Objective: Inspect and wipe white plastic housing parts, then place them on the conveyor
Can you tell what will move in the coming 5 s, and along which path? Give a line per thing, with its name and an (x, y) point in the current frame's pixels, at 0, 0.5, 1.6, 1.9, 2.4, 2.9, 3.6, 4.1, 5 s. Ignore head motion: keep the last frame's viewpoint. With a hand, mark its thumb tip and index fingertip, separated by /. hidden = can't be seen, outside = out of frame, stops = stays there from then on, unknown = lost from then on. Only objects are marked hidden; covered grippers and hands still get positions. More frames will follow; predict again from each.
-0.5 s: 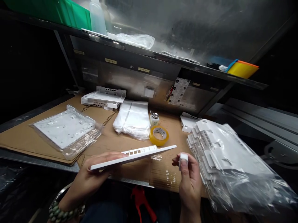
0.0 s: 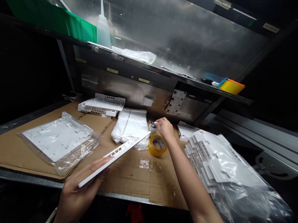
white plastic Huawei housing: (116, 156) (113, 154) (125, 163) (127, 164) (129, 168) (134, 159) (128, 157) (127, 155) (115, 165)
small white wiping cloth: (156, 124) (157, 123) (141, 161) (158, 150) (169, 156) (156, 167) (123, 193) (113, 197) (168, 166)
left hand: (109, 170)/(111, 161) (104, 170)/(106, 160) (116, 179)/(124, 170) (117, 179)/(125, 171) (121, 175)/(124, 169) (94, 150)/(115, 141) (119, 151)/(129, 144) (117, 152)/(127, 144) (95, 155)/(103, 143)
right hand: (158, 123)/(156, 124) (157, 122)/(155, 123) (142, 161)/(139, 157) (157, 148)/(154, 146) (170, 161)/(167, 155) (155, 172)/(157, 163) (125, 196)/(119, 192) (121, 199)/(113, 195) (172, 168)/(169, 164)

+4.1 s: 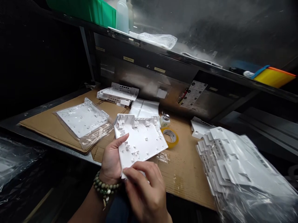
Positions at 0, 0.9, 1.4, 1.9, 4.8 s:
white plastic Huawei housing: (140, 141) (127, 149) (132, 156) (137, 164) hidden
small white wiping cloth: (126, 175) (179, 159) (183, 148) (182, 148) (169, 137)
left hand: (130, 135)/(140, 131) (111, 136)/(118, 128) unknown
right hand: (133, 176)/(128, 170) (183, 159)/(181, 155) (187, 148)/(186, 143) (186, 150)/(184, 146) unknown

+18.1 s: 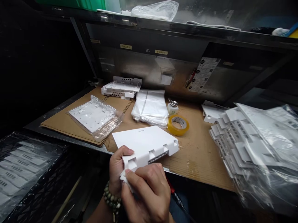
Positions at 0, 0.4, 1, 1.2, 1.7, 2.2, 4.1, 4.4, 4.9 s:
white plastic Huawei housing: (145, 146) (148, 147) (153, 148) (154, 149) (158, 149) (161, 150) (165, 140) (152, 135) (153, 137)
small white wiping cloth: (125, 177) (178, 171) (201, 154) (203, 155) (209, 159) (215, 163) (192, 163) (151, 168) (145, 169)
right hand: (130, 177)/(126, 172) (174, 173)/(175, 173) (203, 153)/(192, 150) (204, 155)/(195, 151) (210, 159)/(203, 156) (215, 163)/(208, 160) (191, 165)/(190, 157) (155, 170)/(152, 161) (148, 170)/(143, 165)

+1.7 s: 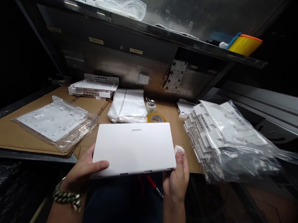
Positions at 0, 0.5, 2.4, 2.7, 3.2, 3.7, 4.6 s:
white plastic Huawei housing: (134, 149) (137, 150) (138, 139) (128, 136) (129, 137) (123, 141) (117, 166)
small white wiping cloth: (179, 151) (184, 153) (161, 157) (122, 170) (116, 172) (172, 146) (179, 139)
left hand: (111, 158)/(112, 142) (113, 145)/(111, 137) (84, 134)/(108, 118) (111, 131)/(111, 121) (113, 132)/(103, 119) (96, 130)/(106, 123) (84, 161)/(79, 142)
right hand: (180, 150)/(176, 148) (184, 153)/(179, 151) (161, 159)/(160, 152) (128, 171)/(122, 162) (120, 172)/(113, 169) (171, 148)/(170, 143) (178, 142)/(179, 137)

